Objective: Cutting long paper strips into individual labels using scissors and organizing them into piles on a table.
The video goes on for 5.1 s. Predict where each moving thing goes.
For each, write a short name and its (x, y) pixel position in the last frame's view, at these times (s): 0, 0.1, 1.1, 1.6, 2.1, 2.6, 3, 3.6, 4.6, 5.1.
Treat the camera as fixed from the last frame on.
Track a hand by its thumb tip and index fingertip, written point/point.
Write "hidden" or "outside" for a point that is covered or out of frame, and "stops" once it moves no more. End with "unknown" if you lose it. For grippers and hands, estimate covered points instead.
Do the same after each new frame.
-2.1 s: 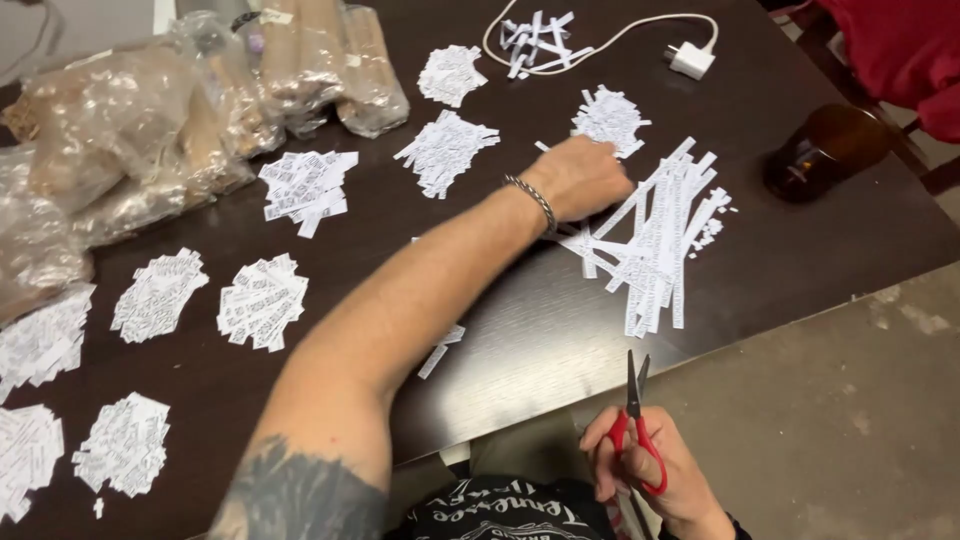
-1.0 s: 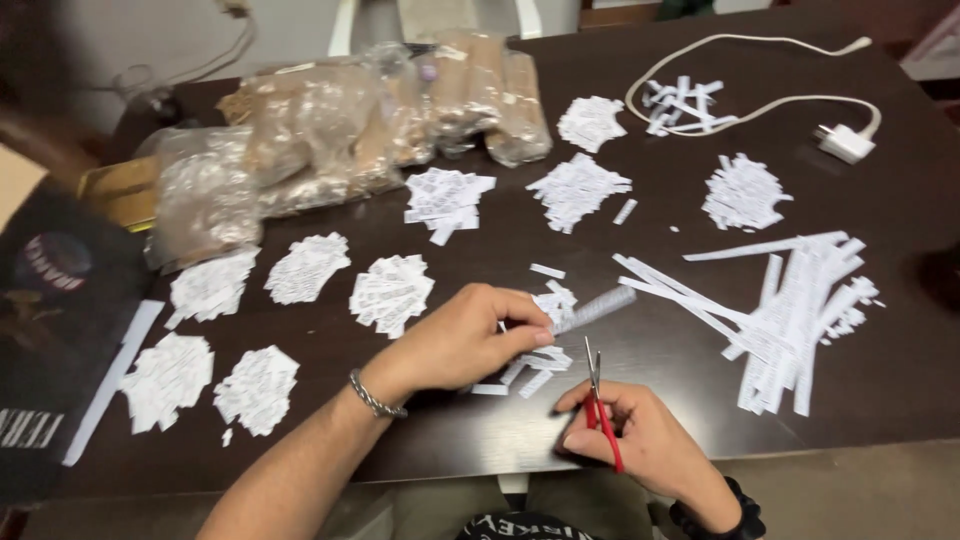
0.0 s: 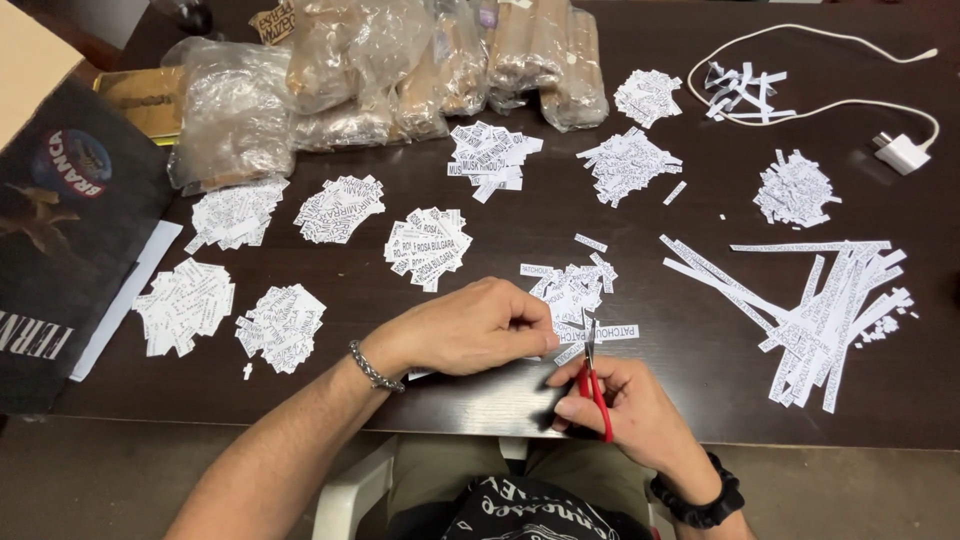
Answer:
red-handled scissors: (588, 370) (588, 372) (671, 337) (576, 385) (577, 383) (645, 348) (642, 351) (562, 382) (635, 351) (654, 348)
printed paper label strip: (561, 334) (560, 337) (571, 342) (567, 345) (567, 341) (568, 359) (552, 334) (555, 345) (555, 354) (546, 349)
left hand: (554, 342)/(525, 364) (554, 343)/(527, 366) (561, 352)/(542, 372) (553, 353)/(556, 372) (549, 353)/(562, 371) (564, 370)/(552, 388) (546, 339)/(541, 361) (539, 353)/(548, 380) (547, 359)/(537, 391) (527, 359)/(537, 377)
right hand: (553, 402)/(549, 390) (553, 405)/(549, 390) (608, 337)/(618, 319) (540, 424)/(538, 401) (542, 416)/(537, 398) (571, 357)/(572, 356) (593, 362)/(590, 352) (524, 412)/(547, 414) (568, 355)/(578, 336) (590, 347)/(611, 324)

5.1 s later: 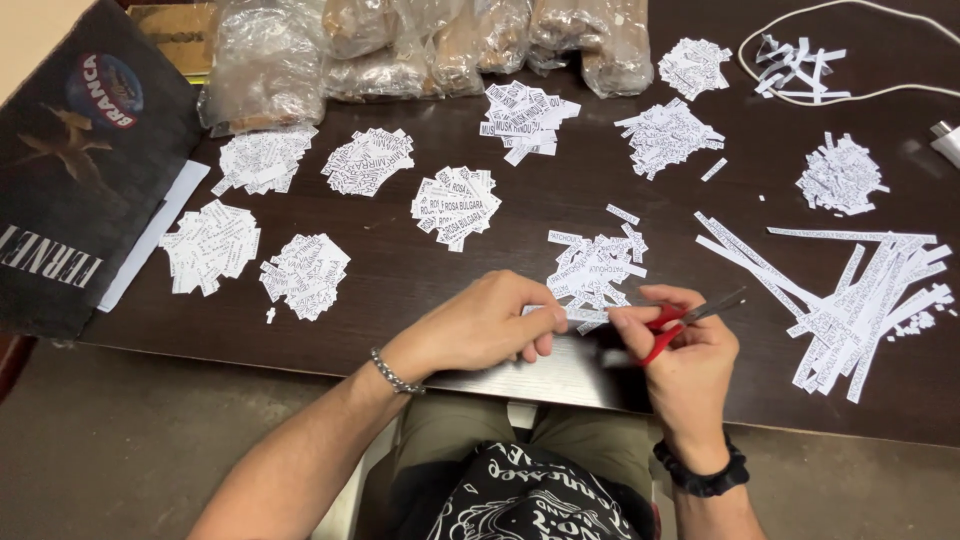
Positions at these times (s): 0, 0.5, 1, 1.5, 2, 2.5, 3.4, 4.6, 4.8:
red-handled scissors: (682, 320) (583, 352) (576, 349) (579, 346) (756, 415) (796, 456) (835, 360) (763, 285) (753, 277)
printed paper label strip: hidden hidden hidden hidden hidden hidden (849, 184) (631, 290) (606, 281)
printed paper label strip: hidden hidden hidden hidden hidden hidden (826, 200) (593, 308) (580, 301)
printed paper label strip: hidden hidden hidden hidden hidden hidden (837, 235) (733, 225) (733, 225)
left hand: (554, 320)/(560, 340) (573, 302)/(568, 336) (569, 310)/(541, 354) (568, 310)/(556, 347) (637, 249)/(624, 216) (713, 224)/(725, 237) (785, 155)/(772, 169) (539, 310)/(545, 317) (511, 298)/(518, 307)
right hand: (616, 315)/(639, 293) (543, 382)/(543, 363) (535, 376)/(542, 368) (541, 365)/(545, 381) (742, 433)/(683, 430) (788, 480)/(719, 466) (798, 358)/(751, 324) (681, 275)/(700, 262) (676, 270)/(694, 255)

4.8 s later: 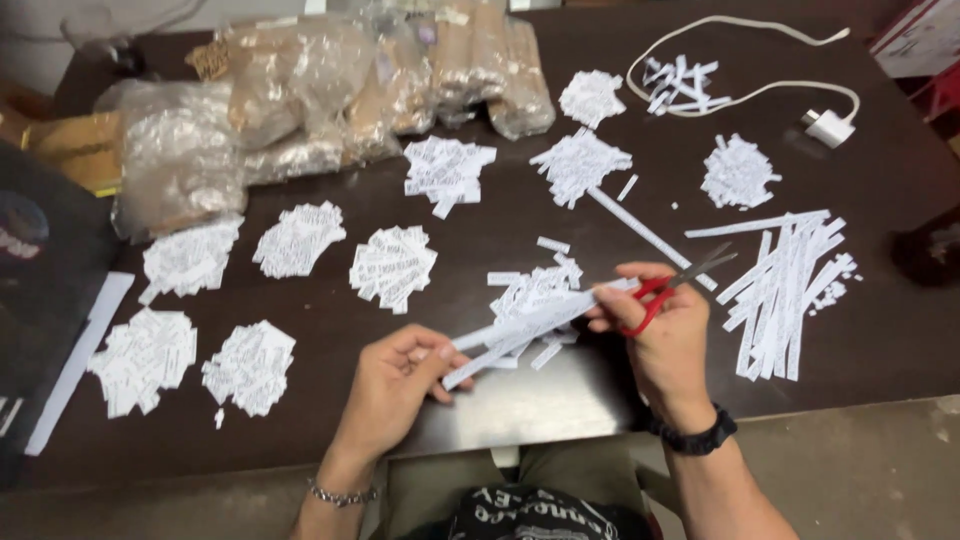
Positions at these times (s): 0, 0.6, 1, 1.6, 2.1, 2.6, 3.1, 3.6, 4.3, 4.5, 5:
red-handled scissors: (669, 285) (760, 319) (665, 322) (547, 359) (550, 351) (623, 314) (533, 371) (535, 365) (622, 317) (545, 380) (535, 373)
printed paper label strip: (540, 315) (712, 315) (481, 342) (489, 323) (459, 320) (476, 328) (481, 324) (482, 329) (493, 328) (481, 320) (505, 336)
left hand: (454, 350)/(462, 357) (519, 400)/(520, 399) (542, 335)/(550, 345) (523, 325)/(532, 356) (511, 317)/(529, 330) (505, 331)/(511, 328) (504, 324)/(519, 327) (506, 327)/(521, 341) (481, 326)/(495, 317) (481, 317)/(489, 319) (508, 332)/(520, 349)
right hand: (602, 291)/(615, 274) (681, 302)/(706, 285) (583, 310)/(606, 300) (508, 393)/(528, 398) (518, 376)/(512, 380) (555, 321)/(574, 299) (496, 407)/(492, 396) (502, 392)/(492, 390) (558, 326)/(571, 306) (519, 409)/(508, 391) (499, 402)/(500, 399)

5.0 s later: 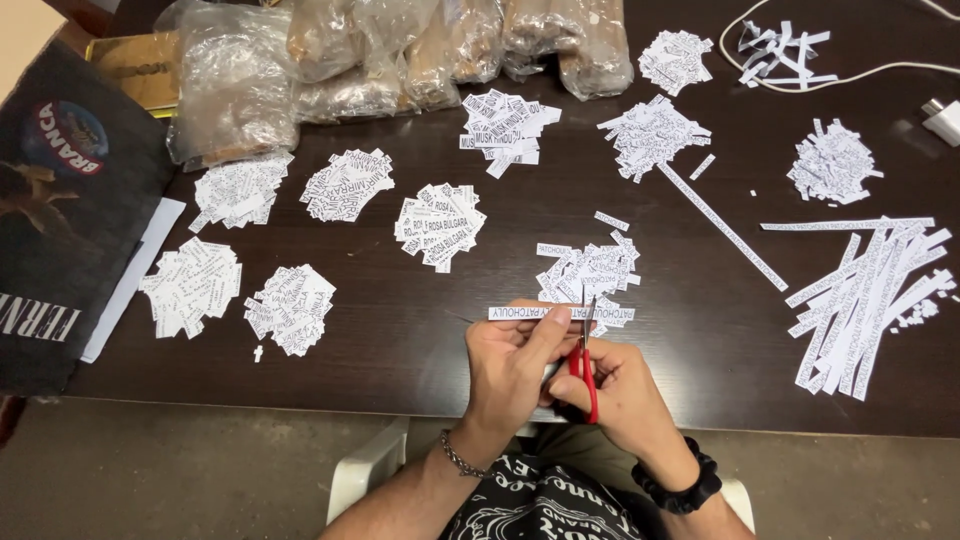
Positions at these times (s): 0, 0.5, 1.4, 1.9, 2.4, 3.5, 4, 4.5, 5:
red-handled scissors: (585, 355) (637, 339) (580, 356) (582, 350) (710, 357) (663, 438) (662, 423) (602, 430) (609, 414)
printed paper label strip: (559, 314) (538, 313) (574, 312) (557, 312) (531, 334) stops
printed paper label strip: hidden hidden hidden hidden hidden (530, 418) (583, 487) (540, 481) (522, 432)
left hand: (565, 310)/(574, 329) (564, 309)/(579, 304) (563, 313)/(565, 336) (563, 313)/(567, 343) (556, 312)/(512, 339) (452, 429)/(460, 422) (508, 476)/(524, 467) (496, 462)/(512, 447) (486, 430)/(478, 422)
right hand: (545, 380)/(544, 376) (582, 342)/(580, 332) (540, 386)/(549, 388) (542, 372)/(536, 382) (690, 380)/(645, 370) (615, 469)/(609, 449) (587, 434)/(592, 414) (538, 472)/(538, 432) (538, 449)/(552, 445)

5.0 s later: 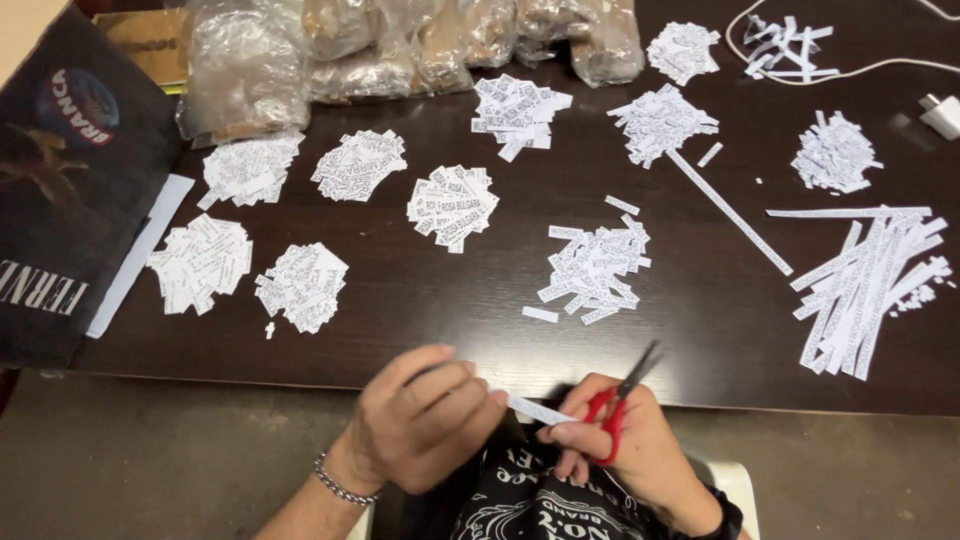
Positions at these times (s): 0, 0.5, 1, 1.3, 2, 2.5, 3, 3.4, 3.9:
red-handled scissors: (619, 396) (656, 363) (652, 359) (597, 370) (663, 339) (640, 336) (590, 355) (675, 329) (611, 350)
printed paper label strip: (537, 411) (520, 365) (482, 306) (531, 322) (508, 324) (513, 296) (546, 311) (535, 320) (527, 299)
left hand: (506, 405)/(498, 397) (584, 490)/(549, 450) (524, 293)/(532, 297) (573, 310)/(578, 327) (571, 312)/(582, 309) (542, 293)/(549, 289) (582, 309)/(591, 315) (580, 318)/(591, 309) (543, 296)/(548, 292)
right hand: (549, 431)/(563, 426) (575, 379)/(587, 390) (601, 390)/(595, 378) (551, 412)/(554, 385) (605, 342)/(601, 336) (599, 356)/(583, 342) (549, 389)/(554, 383) (603, 328)/(599, 333) (579, 390)/(563, 391)

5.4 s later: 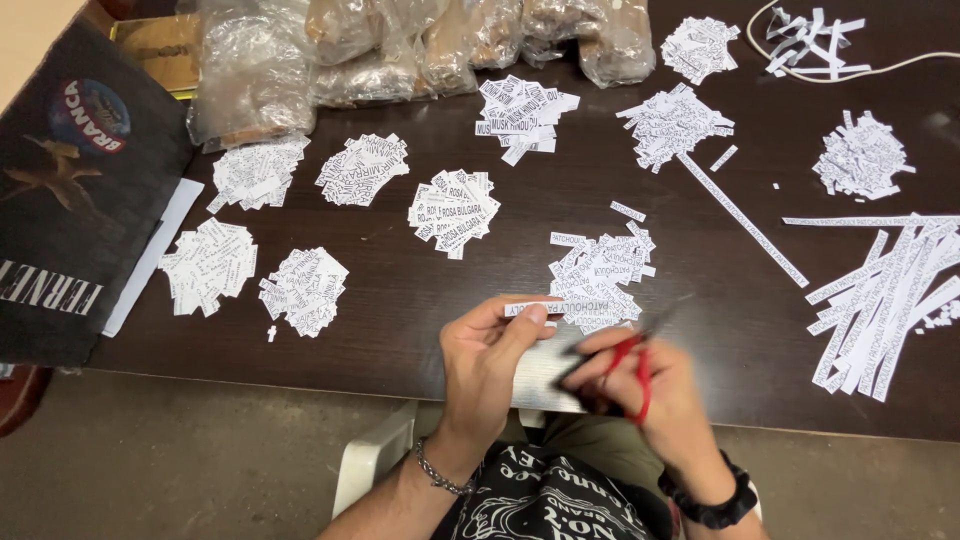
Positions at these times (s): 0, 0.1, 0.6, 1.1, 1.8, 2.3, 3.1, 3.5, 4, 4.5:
red-handled scissors: (636, 349) (591, 373) (588, 369) (622, 370) (786, 471) (941, 472) (894, 368) (780, 358) (705, 337) (611, 365)
printed paper label strip: (555, 307) (563, 310) (584, 324) (561, 316) hidden hidden hidden hidden hidden hidden
printed paper label strip: (742, 219) (742, 219) (742, 219) (742, 219) (785, 252) (754, 269) (689, 306) (617, 313) (528, 302) (555, 321)
left hand: (539, 309)/(549, 304) (551, 312)/(559, 310) (573, 325)/(586, 335) (577, 318)/(581, 334) (756, 237)/(784, 245) (775, 230)/(778, 247) (567, 333)/(558, 303) (628, 325)/(623, 355) (582, 303)/(593, 325) (605, 328)/(581, 372)
right hand: (589, 372)/(573, 377) (555, 416)/(545, 391) (544, 399)/(546, 402) (591, 399)/(571, 396) (774, 506)/(710, 487) (826, 426)/(838, 423) (784, 330)/(833, 306) (685, 330)/(732, 304) (644, 348)/(649, 330) (569, 392)/(588, 402)

